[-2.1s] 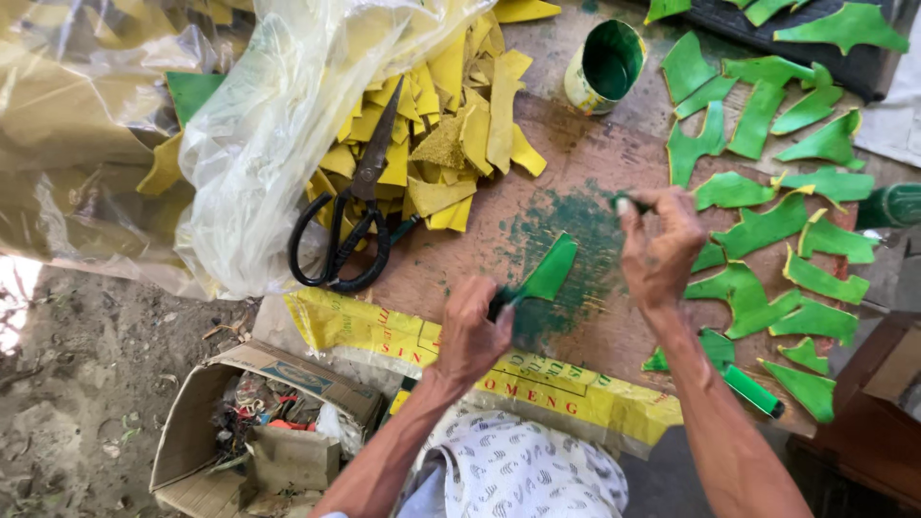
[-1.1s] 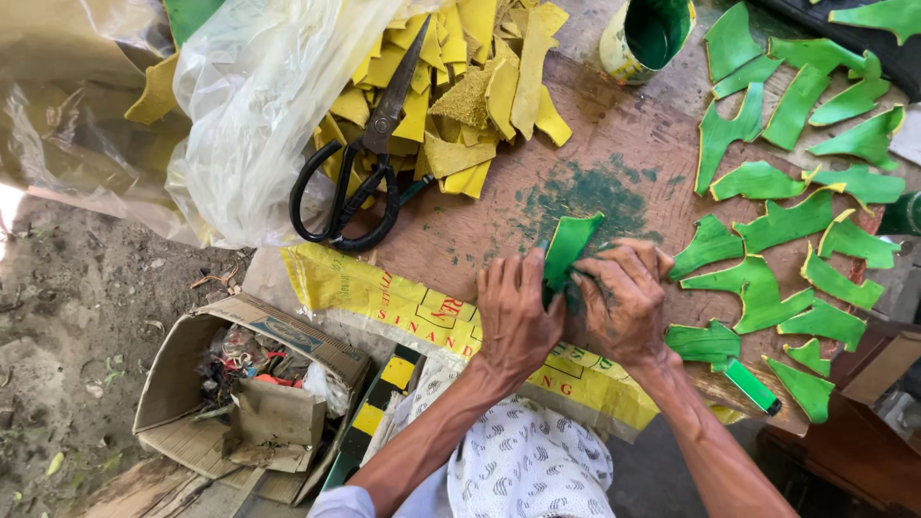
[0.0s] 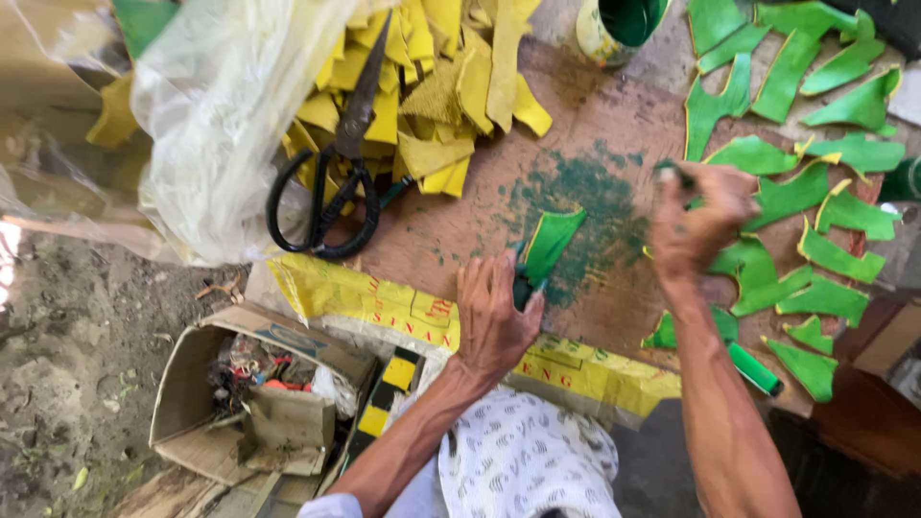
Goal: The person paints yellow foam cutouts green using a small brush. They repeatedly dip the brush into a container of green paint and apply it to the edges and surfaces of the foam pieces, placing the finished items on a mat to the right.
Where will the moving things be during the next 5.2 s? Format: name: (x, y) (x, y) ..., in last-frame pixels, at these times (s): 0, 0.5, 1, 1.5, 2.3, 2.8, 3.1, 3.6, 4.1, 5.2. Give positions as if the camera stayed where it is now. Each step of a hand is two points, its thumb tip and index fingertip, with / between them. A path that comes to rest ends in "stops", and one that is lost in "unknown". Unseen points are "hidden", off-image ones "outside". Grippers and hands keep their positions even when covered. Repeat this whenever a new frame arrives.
small green paint sponge: (671, 176) (640, 212) (625, 210) (732, 134) outside (789, 29) (828, 47) (893, 52) (886, 66) (821, 199)
green flared foam strip: (548, 245) (552, 242) (557, 242) (653, 17) outside outside stops
short notched green foam cutout: outside outside outside outside outside outside outside (725, 56) (647, 155) (647, 155)
Y-shaped green foam cutout: hidden hidden hidden outside outside outside outside outside outside (732, 56)
left hand: (536, 295)/(514, 252) (538, 292)/(517, 251) (541, 293)/(522, 250) (571, 117)/(584, 38) outside outside outside (692, 34)/outside outside (648, 90)/(641, 76)
right hand: (666, 175)/(670, 169) (610, 198)/(617, 195) (620, 209)/(632, 204) (729, 135)/(748, 125) outside (787, 30)/(806, 29) (827, 46)/(839, 51) (897, 51)/(911, 49) (891, 61)/(907, 63) (819, 197)/(834, 197)

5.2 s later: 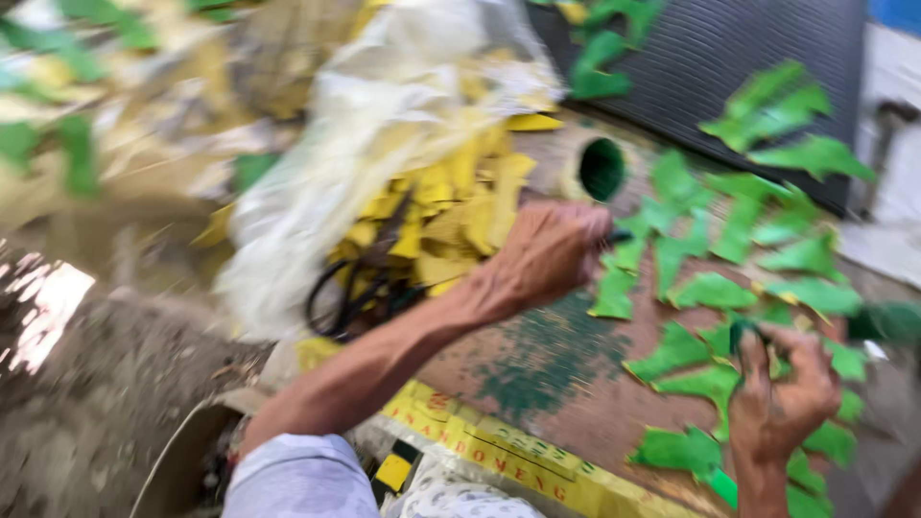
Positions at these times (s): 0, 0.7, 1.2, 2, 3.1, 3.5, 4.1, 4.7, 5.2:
small green paint sponge: (744, 334) (536, 337) (589, 333) (568, 341) (525, 338) (531, 324) (515, 352) (554, 283) (553, 317)
Y-shaped green foam cutout: (642, 226) (621, 223) stops
green triangular foam cutout: (253, 170) (289, 148) (284, 120) (520, 327) (516, 313) stops
left hand: (592, 241)/(587, 230) (246, 163)/(265, 165) (300, 150)/(298, 119) (471, 350)/(481, 327) (499, 361)/(479, 346) (498, 364)/(479, 352) (494, 363)/(481, 346) (496, 364)/(482, 359) (504, 365)/(489, 366)
right hand: (742, 332)/(754, 333) (536, 335)/(541, 327) (587, 331)/(594, 326) (567, 337)/(572, 332) (510, 334)/(514, 327) (513, 324)/(517, 317) (509, 344)/(510, 336) (538, 279)/(546, 278) (539, 298)/(545, 299)

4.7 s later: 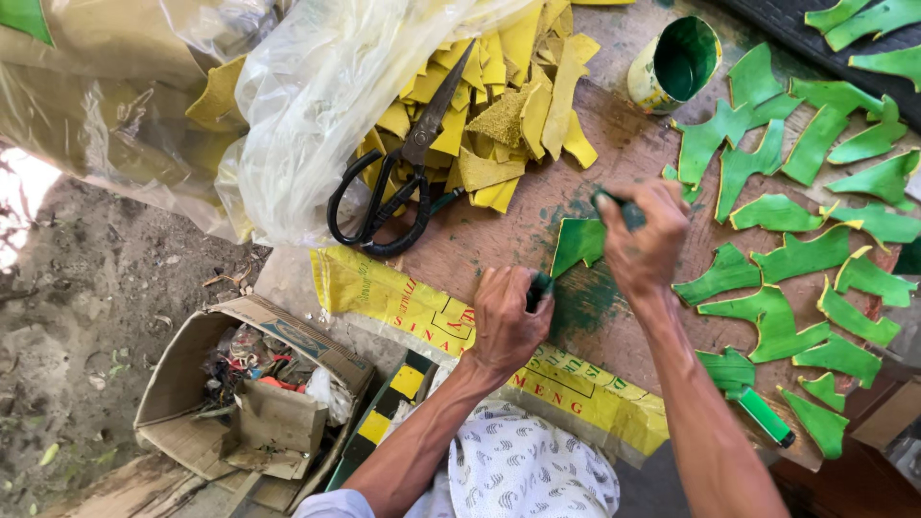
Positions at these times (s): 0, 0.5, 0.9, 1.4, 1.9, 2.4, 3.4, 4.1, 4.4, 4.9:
small green paint sponge: (616, 207) (607, 245) (625, 229) (635, 247) (636, 257) (609, 257) (619, 243) (592, 263) (591, 258) (596, 219)
left hand: (549, 290)/(538, 284) (557, 292)/(545, 293) (559, 296)/(545, 300) (561, 300)/(545, 306) (561, 300)/(545, 304) (560, 302)/(546, 306) (547, 297)/(537, 296) (548, 297)/(531, 302) stops
right hand: (598, 202)/(607, 201) (594, 223)/(601, 225) (605, 213)/(612, 217) (616, 231)/(623, 234) (616, 242)/(623, 246) (604, 230)/(609, 233) (599, 233)/(604, 231) (571, 258)/(574, 254) (565, 254)/(569, 252) (581, 223)/(588, 220)

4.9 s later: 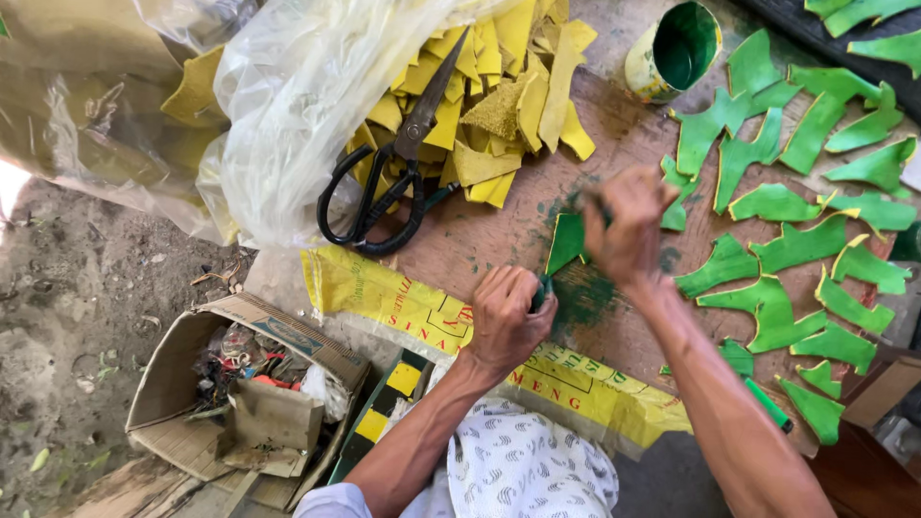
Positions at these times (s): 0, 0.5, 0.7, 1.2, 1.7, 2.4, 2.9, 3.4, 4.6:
small green paint sponge: (596, 207) (611, 205) (603, 244) (607, 258) (720, 248) (734, 231) (733, 233) (723, 224) (665, 216)
green triangular foam cutout: (567, 239) (570, 239) (570, 238) (582, 237) (696, 114) outside outside outside outside
narrow curved green foam strip: outside outside outside outside outside outside outside outside (566, 203)
left hand: (548, 292)/(531, 299) (549, 292)/(534, 298) (552, 292)/(535, 297) (553, 294)/(537, 299) (668, 147)/(662, 130) outside outside outside (550, 231)/(539, 190)
right hand: (581, 211)/(588, 208) (583, 202)/(591, 200) (601, 216)/(609, 216) (618, 228)/(625, 229) (716, 250)/(732, 247) (727, 233)/(747, 228) (726, 234)/(747, 227) (721, 223)/(731, 223) (662, 220)/(678, 206)

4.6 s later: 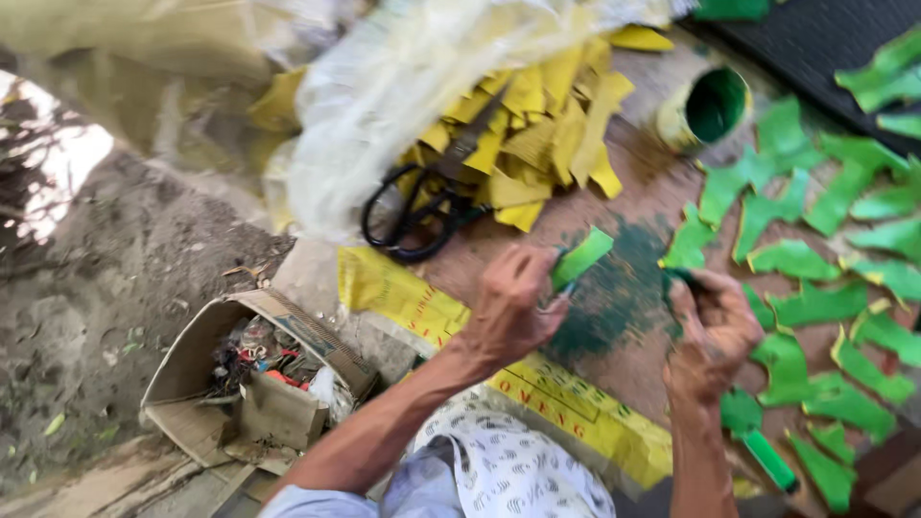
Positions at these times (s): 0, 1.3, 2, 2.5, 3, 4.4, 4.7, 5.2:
small green paint sponge: (676, 281) (595, 298) (634, 297) (605, 310) (617, 297) (622, 294) (613, 303) (626, 279)
narrow curved green foam strip: (580, 259) (583, 303) (605, 288) (604, 280) (601, 288) (571, 300) stops
left hand: (563, 283)/(556, 244) (576, 324)/(566, 270) (575, 328)/(570, 272) (580, 323)/(575, 269) (579, 328)/(569, 267) (558, 335)/(539, 292) stops
right hand: (673, 283)/(689, 272) (591, 294)/(593, 284) (619, 300)/(623, 291) (593, 304)/(599, 296) (595, 294)/(603, 288) (593, 287)/(599, 286) (594, 279)/(598, 282) (600, 272)/(607, 274)

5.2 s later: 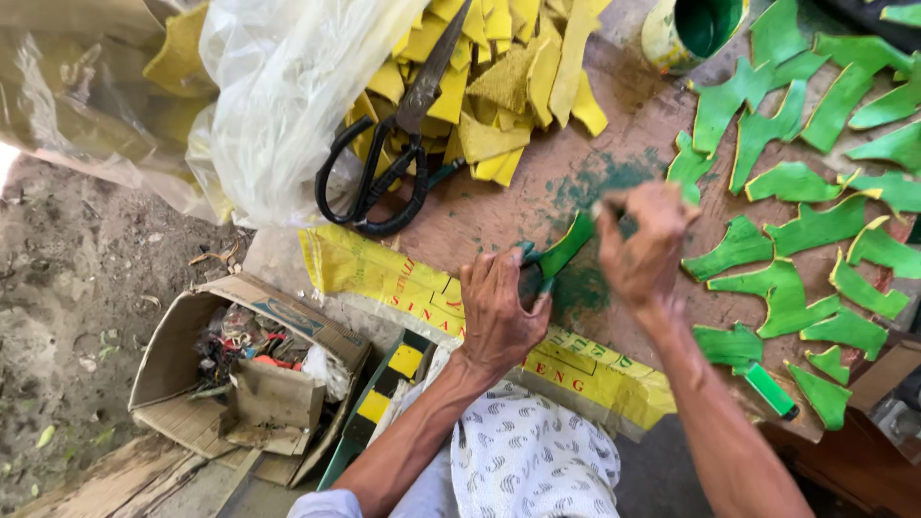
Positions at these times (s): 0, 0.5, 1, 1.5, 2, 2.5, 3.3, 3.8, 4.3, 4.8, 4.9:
small green paint sponge: (616, 219) (563, 289) (571, 279) (593, 265) (590, 253) (733, 182) (886, 62) (875, 78) (720, 134) (590, 204) (606, 209)
narrow curved green foam strip: (564, 246) (565, 244) (562, 248) (564, 247) (558, 259) (579, 245) outside outside hidden hidden hidden
left hand: (546, 288)/(524, 247) (545, 293)/(526, 243) (543, 299)/(528, 243) (548, 293)/(525, 241) (551, 290)/(526, 243) (557, 290)/(539, 238) outside outside outside outside outside
right hand: (587, 213)/(595, 215) (556, 276)/(558, 269) (561, 258)/(562, 261) (571, 253)/(579, 247) (585, 235)/(590, 237) (732, 190)/(742, 190) (870, 65)/(893, 58) (864, 86)/(888, 75) (723, 141)/(731, 137) (595, 205)/(604, 188) (615, 209)/(624, 195)

